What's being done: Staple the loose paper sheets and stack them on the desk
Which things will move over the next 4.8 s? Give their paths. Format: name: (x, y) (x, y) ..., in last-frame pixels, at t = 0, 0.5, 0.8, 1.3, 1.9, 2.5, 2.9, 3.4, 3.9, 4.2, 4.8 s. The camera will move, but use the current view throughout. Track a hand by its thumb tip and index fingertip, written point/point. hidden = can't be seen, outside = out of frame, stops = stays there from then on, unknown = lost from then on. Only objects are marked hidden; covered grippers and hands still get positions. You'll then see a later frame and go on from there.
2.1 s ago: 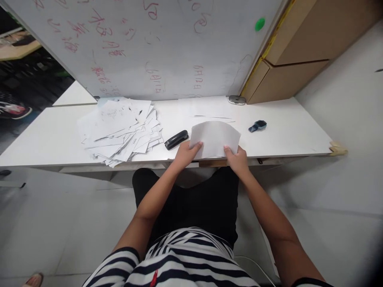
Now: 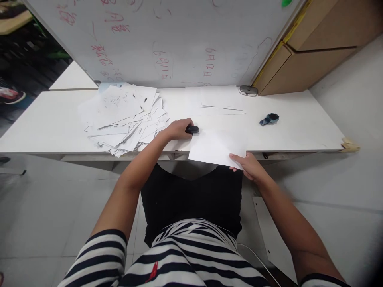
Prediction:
blank white paper sheets: (218, 146) (218, 148) (218, 149) (218, 148) (220, 148) (223, 153) (241, 146) (235, 145) (246, 101) (235, 99) (220, 97)
left hand: (190, 137)/(192, 129) (202, 117)/(198, 121) (202, 120)/(198, 119) (201, 120)/(198, 118) (203, 124)/(201, 118) (191, 105)/(194, 110) (195, 108)/(195, 117) (194, 108)/(195, 116) (195, 108)/(193, 119) (195, 112)/(193, 120) (193, 113)/(193, 119)
right hand: (227, 154)/(230, 155) (228, 156)/(229, 157) (228, 157)/(228, 158) (228, 155)/(230, 161) (228, 156)/(230, 159) (233, 160)/(234, 165) (251, 160)/(252, 156) (244, 157)/(245, 153) (248, 116)/(248, 117) unknown

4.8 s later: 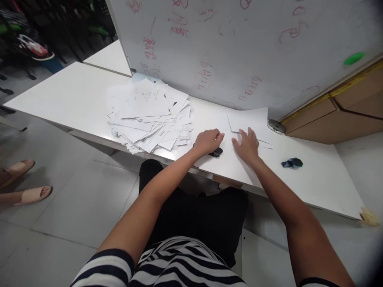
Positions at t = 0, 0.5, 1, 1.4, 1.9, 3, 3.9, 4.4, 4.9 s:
printed sheets with black smudge: (157, 100) (157, 100) (158, 99) (155, 100) (155, 103) (146, 57) (268, 189) (241, 185) (299, 203)
left hand: (224, 134)/(220, 139) (219, 125)/(220, 112) (161, 115)/(149, 106) (156, 108)/(149, 108) (151, 110)/(146, 102) (147, 73)/(145, 82) (214, 166)/(225, 161) (228, 180)/(227, 173) (252, 196)/(272, 192)

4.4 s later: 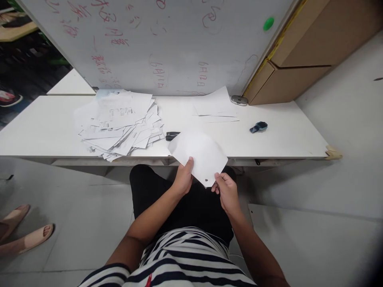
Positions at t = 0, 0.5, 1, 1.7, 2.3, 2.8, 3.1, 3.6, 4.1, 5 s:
black stapler: (173, 136) (173, 136) (173, 136) (173, 136) (173, 136) (173, 136) (173, 136) (173, 136) (173, 136) (184, 137)
printed sheets with black smudge: (199, 155) (225, 150) (215, 150) (192, 135) (187, 141) (188, 139) (187, 139) (192, 139) (214, 152) (212, 156)
left hand: (193, 157)/(195, 152) (215, 163)/(224, 153) (197, 167)/(181, 139) (182, 147)/(175, 136) (170, 143)/(168, 136) (178, 142)/(178, 137) (179, 140)/(179, 136) (181, 144)/(181, 147) (181, 122)/(184, 120) (190, 141)/(191, 135)
right hand: (215, 173)/(214, 181) (273, 162)/(240, 151) (228, 166)/(229, 172) (212, 139)/(209, 138) (207, 143)/(208, 137) (203, 146)/(205, 143) (201, 144)/(203, 142) (207, 149)/(209, 148) (224, 164)/(225, 162) (222, 165)/(224, 166)

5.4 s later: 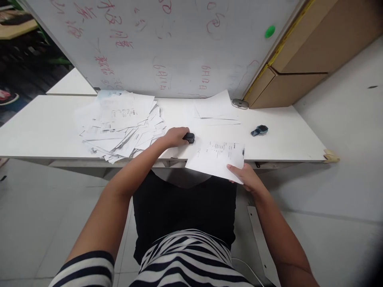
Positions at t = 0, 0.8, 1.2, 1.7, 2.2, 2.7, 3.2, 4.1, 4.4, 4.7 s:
printed sheets with black smudge: (217, 156) (213, 155) (213, 155) (215, 155) (212, 156) (250, 151) (229, 156) (215, 109) (214, 110) (209, 111)
left hand: (188, 143)/(188, 138) (194, 130)/(192, 129) (199, 125)/(193, 125) (200, 129)/(195, 123) (195, 118)/(195, 119) (187, 145)/(186, 136) stops
right hand: (226, 166)/(227, 167) (223, 163)/(224, 164) (222, 163)/(223, 163) (222, 164)/(224, 165) (224, 166)/(224, 169) (265, 167)/(265, 166) (247, 164)/(246, 160) (227, 110)/(232, 106) (227, 108)/(234, 102) (225, 108)/(227, 105)

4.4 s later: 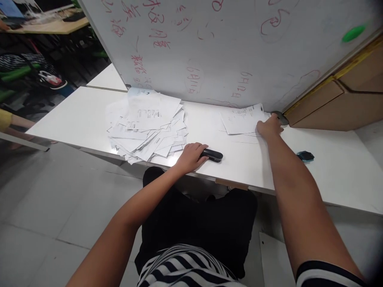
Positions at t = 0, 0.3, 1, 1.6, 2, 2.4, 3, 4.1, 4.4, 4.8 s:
printed paper sheet: (152, 111) (152, 111) (152, 111) (152, 111) (153, 114) (155, 120) (180, 158) (221, 196) stops
printed paper sheet: hidden hidden hidden hidden hidden hidden (143, 121) (156, 113) (158, 124) (159, 117)
left hand: (207, 157)/(209, 147) (207, 157)/(209, 147) (206, 157)/(208, 147) (166, 126)/(150, 113) (166, 127)/(156, 120) (158, 127)/(156, 120) (164, 158)/(152, 143) (164, 129)/(159, 124) (158, 126)/(158, 126) (156, 124)/(158, 126)
right hand: (261, 121)/(271, 115) (260, 122)/(262, 118) (244, 134)/(252, 128) (249, 132)/(260, 124) (248, 133)/(261, 125) (249, 133)/(261, 125) (192, 188)/(203, 159) (232, 206)/(231, 200) (231, 208)/(231, 200) (232, 211)/(233, 202)

